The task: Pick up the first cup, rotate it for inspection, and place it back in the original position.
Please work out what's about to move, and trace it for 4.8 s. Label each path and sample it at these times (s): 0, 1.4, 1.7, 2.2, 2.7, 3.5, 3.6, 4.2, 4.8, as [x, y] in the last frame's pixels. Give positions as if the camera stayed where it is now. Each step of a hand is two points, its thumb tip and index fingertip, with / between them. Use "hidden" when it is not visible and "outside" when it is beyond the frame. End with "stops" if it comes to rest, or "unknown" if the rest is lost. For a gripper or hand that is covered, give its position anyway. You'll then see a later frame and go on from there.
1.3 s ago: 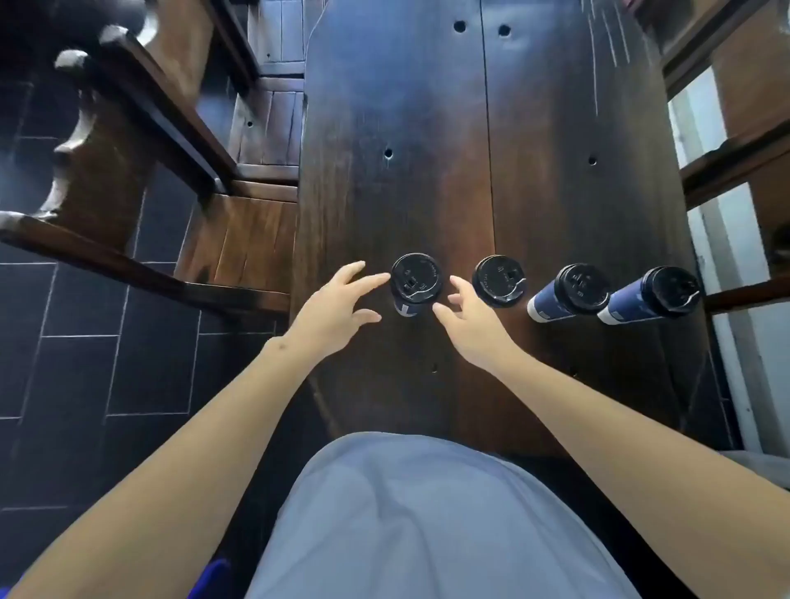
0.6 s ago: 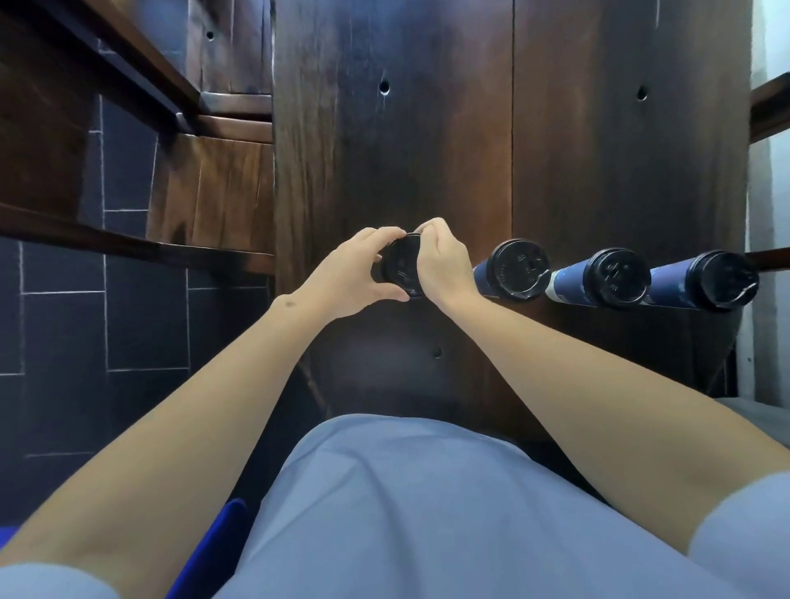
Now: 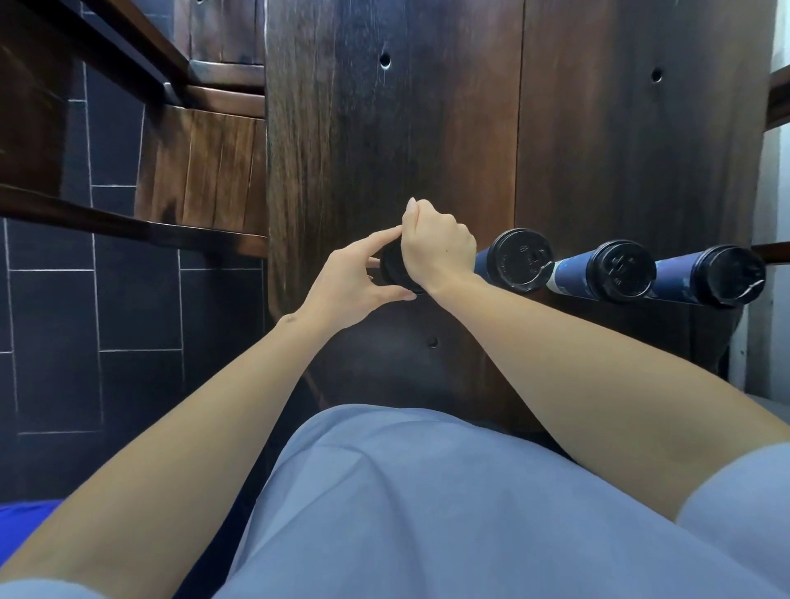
blue paper cup with black lid: [395, 263] [419, 257] [415, 257] [403, 274] [422, 343] [494, 353] [497, 370] [506, 402] [544, 431]
left hand: [413, 297]/[406, 229] [408, 297]/[404, 228] [402, 293]/[400, 226] [388, 251]/[388, 213] [417, 332]/[461, 261] [407, 398]/[385, 286] [413, 426]/[389, 280] [412, 459]/[403, 350] [437, 485]/[439, 379]
right hand: [415, 200]/[414, 222] [419, 289]/[421, 225] [420, 296]/[420, 226] [408, 255]/[411, 209] [420, 302]/[422, 227] [568, 382]/[570, 295] [578, 398]/[576, 307] [587, 436]/[591, 318] [620, 460]/[626, 347]

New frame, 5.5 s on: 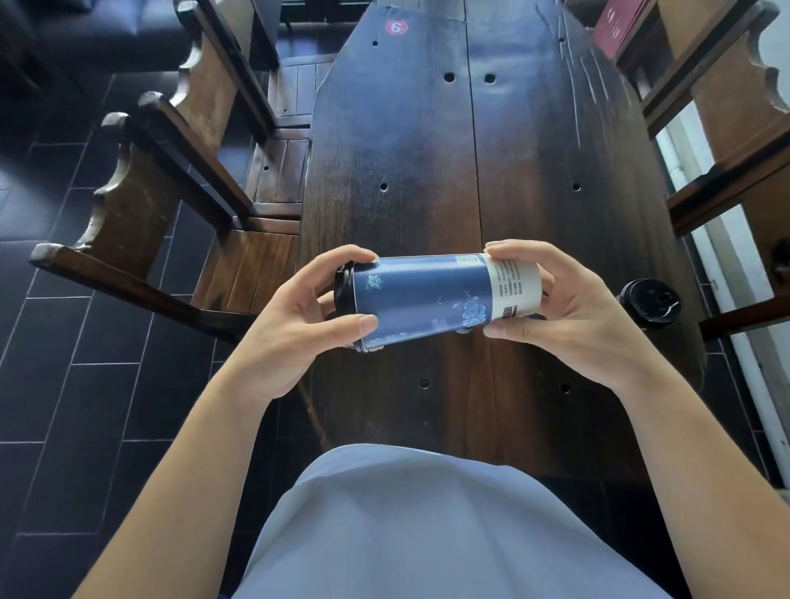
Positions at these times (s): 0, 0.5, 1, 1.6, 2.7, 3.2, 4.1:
blue paper cup with black lid: [436, 296] [436, 291] [443, 291] [445, 287] [444, 283] [448, 291] [450, 306]
left hand: [371, 323]/[374, 264] [374, 329]/[373, 260] [381, 332]/[384, 261] [382, 316]/[382, 246] [375, 322]/[375, 238] [384, 331]/[387, 247] [388, 329]/[390, 253]
right hand: [493, 333]/[489, 262] [492, 327]/[487, 258] [496, 326]/[488, 259] [496, 325]/[492, 255] [505, 319]/[499, 251] stops

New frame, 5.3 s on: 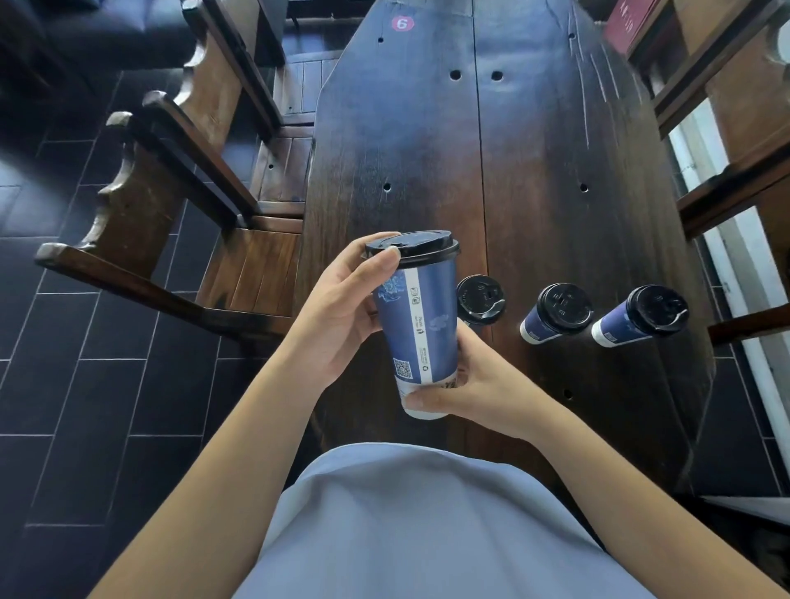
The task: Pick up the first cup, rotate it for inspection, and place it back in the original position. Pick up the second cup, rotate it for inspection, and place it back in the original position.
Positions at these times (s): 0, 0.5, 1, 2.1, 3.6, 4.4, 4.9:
blue paper cup with black lid: [417, 319] [404, 315] [397, 312] [382, 261] [392, 255] stops
blue paper cup with black lid: [479, 301] [479, 301] [479, 301] [479, 301] [478, 301] [460, 289] [450, 287]
left hand: [408, 253]/[403, 244] [400, 270]/[397, 242] [409, 282]/[397, 258] [386, 296]/[371, 252] [468, 309]/[467, 257] [459, 305]/[451, 261] [459, 304]/[448, 259]
right hand: [403, 396]/[411, 325] [431, 264]/[421, 237] [408, 287]/[413, 269] [395, 293]/[398, 252] [479, 313]/[496, 267] [468, 295]/[472, 260] [466, 247]/[459, 262]

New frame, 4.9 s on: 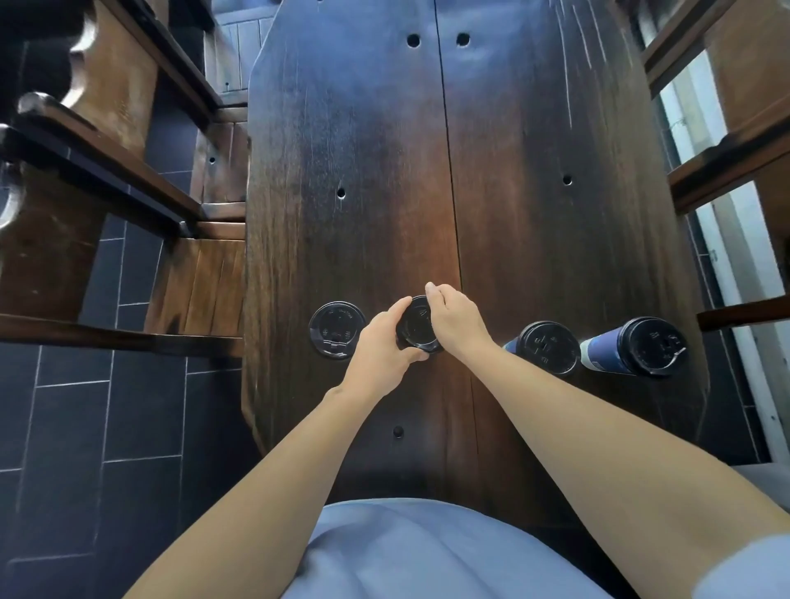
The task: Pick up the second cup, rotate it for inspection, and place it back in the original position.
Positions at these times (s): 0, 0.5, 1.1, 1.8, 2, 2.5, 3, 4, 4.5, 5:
blue paper cup with black lid: [417, 324] [413, 325] [410, 326] [437, 314] [432, 328] [433, 379] [433, 431] [467, 335] [453, 351] [406, 423]
left hand: [426, 356]/[411, 300] [422, 353]/[406, 299] [415, 353]/[402, 300] [430, 340]/[419, 288] [430, 330]/[422, 282] [435, 356]/[422, 313] [429, 400]/[453, 340] [384, 372]/[385, 267] [360, 397]/[364, 293] [295, 497]/[301, 342]
right hand: [431, 285]/[426, 297] [432, 274]/[427, 298] [430, 279]/[429, 299] [445, 339]/[436, 285] [446, 333]/[439, 279] [445, 340]/[433, 308] [430, 370]/[416, 325] [545, 365]/[530, 286] [542, 380]/[537, 287] [512, 472]/[516, 356]

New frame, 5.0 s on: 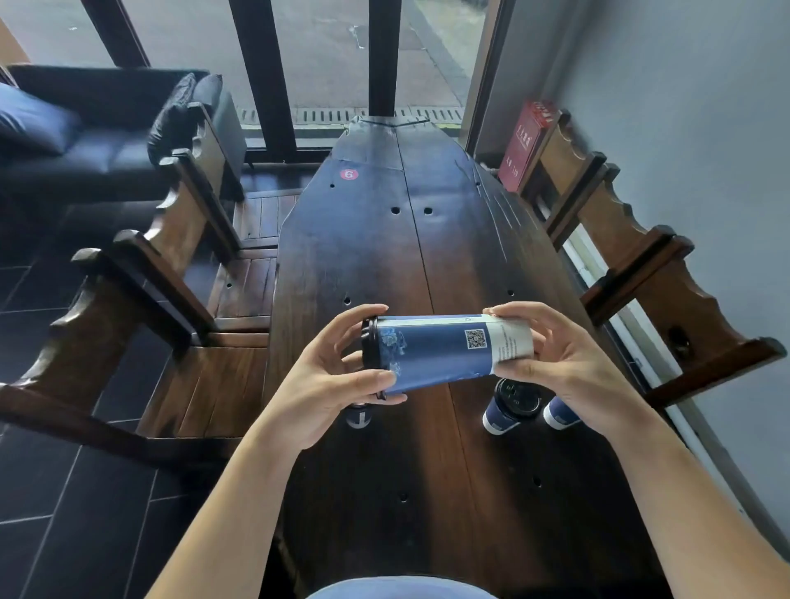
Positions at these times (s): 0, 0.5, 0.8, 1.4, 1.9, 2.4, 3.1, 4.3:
blue paper cup with black lid: [444, 348] [428, 375] [463, 365] [556, 348] [534, 335] [501, 337] [497, 305] [494, 311]
left hand: [393, 383]/[389, 313] [376, 404]/[379, 332] [413, 402]/[409, 325] [518, 385]/[491, 311] [499, 374]/[480, 302] [460, 384]/[443, 301] [450, 344]/[437, 269] [450, 348]/[436, 275]
right hand: [500, 373]/[492, 319] [469, 414]/[469, 341] [504, 401]/[501, 332] [602, 379]/[583, 309] [577, 369]/[562, 301] [548, 380]/[535, 301] [551, 330]/[541, 275] [552, 336]/[539, 283]

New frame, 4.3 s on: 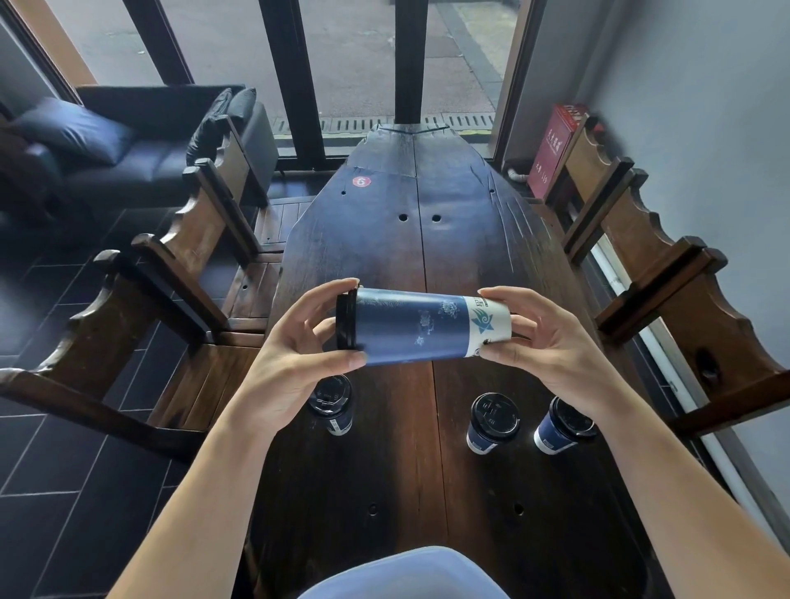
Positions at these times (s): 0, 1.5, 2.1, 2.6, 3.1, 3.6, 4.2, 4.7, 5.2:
blue paper cup with black lid: [421, 325] [422, 326] [422, 321] [415, 330] [415, 339] [419, 349] [413, 363] [411, 368] [404, 379]
left hand: [363, 362]/[359, 285] [367, 374]/[364, 291] [373, 329]/[352, 263] [386, 298]/[373, 267] [393, 300]/[390, 277] [409, 310]/[403, 282] [410, 332]/[405, 305] [409, 364]/[402, 333] [405, 396]/[398, 365]
right hand: [486, 355]/[481, 297] [483, 361]/[481, 299] [473, 371]/[472, 310] [432, 420]/[429, 353] [419, 426]/[415, 364] [440, 289]/[430, 263] [428, 316]/[419, 300] [416, 350]/[417, 327] [410, 388]/[412, 359]

